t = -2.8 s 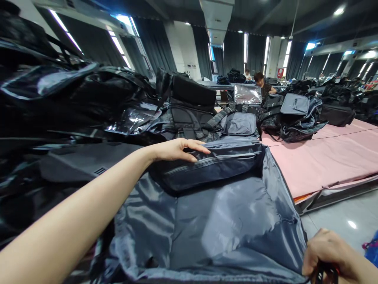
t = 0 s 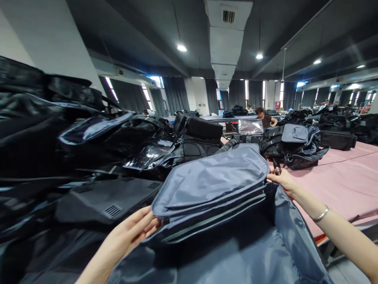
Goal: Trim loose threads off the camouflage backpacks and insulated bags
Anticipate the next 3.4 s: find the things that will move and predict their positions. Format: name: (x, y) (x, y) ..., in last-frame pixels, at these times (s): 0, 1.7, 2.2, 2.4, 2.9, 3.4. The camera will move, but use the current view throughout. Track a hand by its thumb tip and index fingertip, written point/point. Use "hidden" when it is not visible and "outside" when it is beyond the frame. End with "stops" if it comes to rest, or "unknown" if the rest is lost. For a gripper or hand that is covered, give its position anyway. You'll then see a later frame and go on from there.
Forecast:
camouflage backpack: (219, 225) (223, 276) (228, 263) (243, 252) (241, 231) (242, 211)
thread snips with red ribbon: (277, 168) (258, 200) (264, 188) (282, 191) (309, 211) (316, 225)
right hand: (265, 177)/(269, 177) (242, 212)/(238, 217) (262, 202)/(258, 206) (282, 202)/(276, 201) (310, 216)/(314, 221) (307, 220)/(301, 201)

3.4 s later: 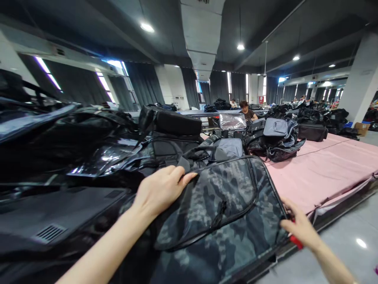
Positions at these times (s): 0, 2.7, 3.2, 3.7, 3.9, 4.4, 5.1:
camouflage backpack: (216, 215) (221, 231) (219, 212) (216, 216) (210, 221) (204, 233) (208, 231)
thread snips with red ribbon: (291, 218) hidden hidden outside (219, 274) outside outside
left hand: (193, 174)/(179, 180) (203, 273)/(208, 263) (157, 264)/(162, 257) (160, 237)/(163, 235) (175, 274)/(180, 264) outside outside

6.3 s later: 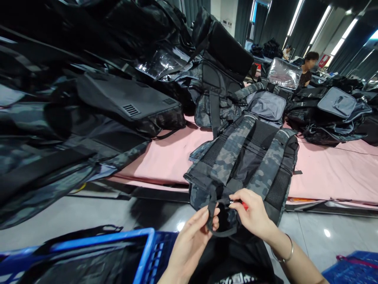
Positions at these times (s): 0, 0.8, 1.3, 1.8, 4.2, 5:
camouflage backpack: (245, 166) (245, 165) (246, 164) (246, 164) (241, 158) (245, 162)
thread snips with red ribbon: (232, 202) (269, 223) (258, 219) (259, 220) (286, 198) (288, 196)
left hand: (210, 213)/(214, 206) (236, 222)/(238, 222) (243, 220)/(243, 216) (243, 220)/(243, 216) unknown
right hand: (233, 202)/(230, 203) (265, 228)/(266, 218) (256, 226)/(256, 220) (258, 226)/(257, 221) (285, 190)/(278, 192) (291, 193)/(282, 194)

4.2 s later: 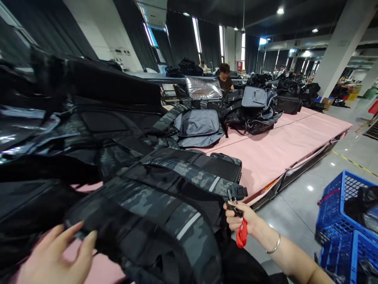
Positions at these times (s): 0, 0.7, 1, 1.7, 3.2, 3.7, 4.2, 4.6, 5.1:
camouflage backpack: (162, 209) (165, 213) (161, 214) (158, 216) (168, 213) (169, 211) (155, 217) (152, 215) (155, 215)
thread snips with red ribbon: (234, 210) (234, 208) (223, 219) (217, 222) (211, 259) (200, 258) (202, 249) (204, 266) (193, 280)
right hand: (230, 203)/(227, 209) (234, 204)/(230, 208) (213, 224)/(220, 226) (199, 236)/(213, 232) (216, 257)/(197, 256) (206, 249)/(184, 249) (195, 259)/(189, 249) (199, 279)/(196, 266) outside

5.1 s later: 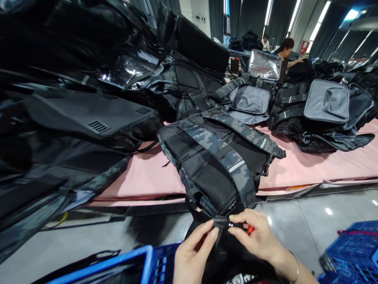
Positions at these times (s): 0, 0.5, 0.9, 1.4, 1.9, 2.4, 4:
camouflage backpack: (216, 162) (217, 162) (216, 159) (216, 160) (217, 158) (217, 157) (185, 156)
thread snips with red ribbon: (237, 225) (242, 218) (238, 225) (242, 224) (241, 223) (241, 214) (246, 184)
left hand: (217, 232)/(214, 224) (213, 227)/(211, 221) (215, 223)/(211, 217) (217, 227)/(215, 220) (231, 234)/(232, 246) (223, 227)/(223, 229) (205, 192)/(201, 176)
right hand: (231, 231)/(230, 224) (236, 224)/(236, 218) (235, 233)/(235, 221) (237, 229)/(236, 222) (234, 227)/(235, 224) (236, 221)/(238, 215) (238, 189)/(246, 189)

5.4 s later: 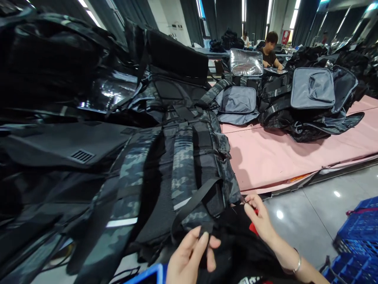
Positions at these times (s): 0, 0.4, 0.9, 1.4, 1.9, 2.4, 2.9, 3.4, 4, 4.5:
thread snips with red ribbon: (248, 205) (234, 229) (240, 226) (238, 226) (243, 218) (242, 211) (244, 226) (246, 226) (248, 225) (249, 224)
left hand: (212, 234)/(213, 235) (220, 236)/(220, 231) (217, 230)/(220, 232) (221, 232)/(223, 233) (231, 239)/(236, 243) (221, 232)/(220, 231) (224, 234)/(223, 234) stops
right hand: (246, 207)/(245, 204) (230, 238)/(231, 226) (235, 234)/(237, 224) (236, 234)/(237, 226) (234, 224)/(232, 224) (239, 219)/(237, 214) (240, 234)/(237, 224) (242, 234)/(239, 224) (245, 232)/(242, 225) (249, 231)/(246, 222)

